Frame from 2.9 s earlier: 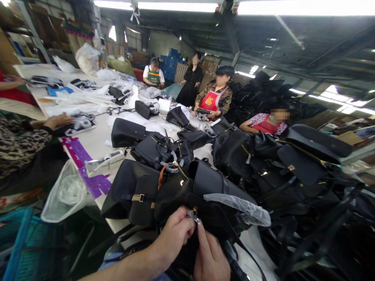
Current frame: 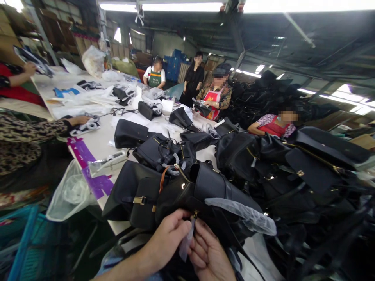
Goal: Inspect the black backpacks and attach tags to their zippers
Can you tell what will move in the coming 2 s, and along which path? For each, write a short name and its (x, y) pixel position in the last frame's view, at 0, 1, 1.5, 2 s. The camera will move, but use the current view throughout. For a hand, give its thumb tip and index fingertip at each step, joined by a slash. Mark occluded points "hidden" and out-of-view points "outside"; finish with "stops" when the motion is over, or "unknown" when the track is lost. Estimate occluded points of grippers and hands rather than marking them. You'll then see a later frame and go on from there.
small translucent tag strip: (186, 240) (192, 244) (182, 244) (179, 247)
left hand: (194, 220)/(195, 222) (198, 227)/(194, 237) (195, 226)/(193, 233) (195, 232)/(192, 234)

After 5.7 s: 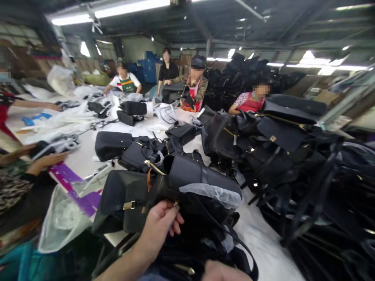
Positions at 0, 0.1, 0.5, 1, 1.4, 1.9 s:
black backpack with plastic-wrapped handle: (190, 191) (190, 191) (181, 189) (183, 190) stops
small translucent tag strip: hidden hidden (175, 213) (175, 215) (175, 216) (178, 222)
left hand: (184, 206)/(182, 214) (181, 208)/(181, 217) (177, 211)/(179, 218) (174, 208)/(176, 223) (174, 208)/(176, 224) (174, 211)/(178, 211)

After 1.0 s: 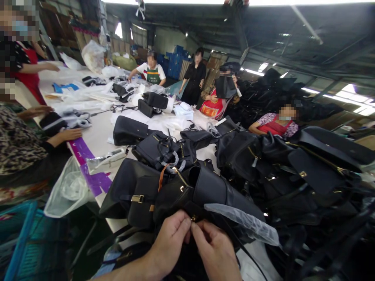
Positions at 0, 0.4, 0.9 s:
small translucent tag strip: (192, 225) (192, 227) (192, 233)
left hand: (193, 219)/(191, 234) (194, 219)/(191, 236) (191, 221)/(193, 221)
right hand: (192, 224)/(192, 240) (192, 225)/(193, 244) (193, 225)/(189, 230)

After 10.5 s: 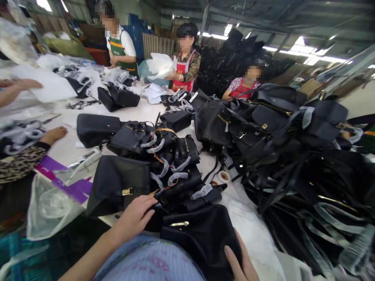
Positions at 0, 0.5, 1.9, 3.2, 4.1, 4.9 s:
black backpack with gold zipper pull: (202, 238) (197, 236) (215, 243) (216, 245) (217, 241) (217, 238)
left hand: (152, 210)/(158, 204) (171, 218)/(165, 234) (182, 242)/(182, 252) (178, 236)/(175, 246) (178, 231)/(175, 243) (178, 230)/(176, 241)
right hand: (230, 244)/(233, 231) (230, 244)/(232, 228) (182, 239)/(183, 243) (185, 231)/(182, 239) (187, 225)/(188, 237) (185, 224)/(180, 230)

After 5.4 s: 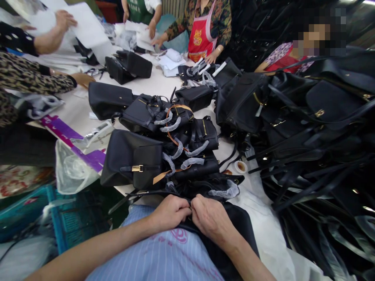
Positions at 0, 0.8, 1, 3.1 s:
black backpack with gold zipper pull: (231, 226) (231, 230) (232, 232) (222, 213)
left hand: (189, 212)/(186, 223) (190, 211)/(187, 210) (187, 212)/(185, 212) (187, 208)/(184, 205)
right hand: (196, 207)/(194, 214) (192, 201)/(189, 209) (191, 201)/(189, 211) unknown

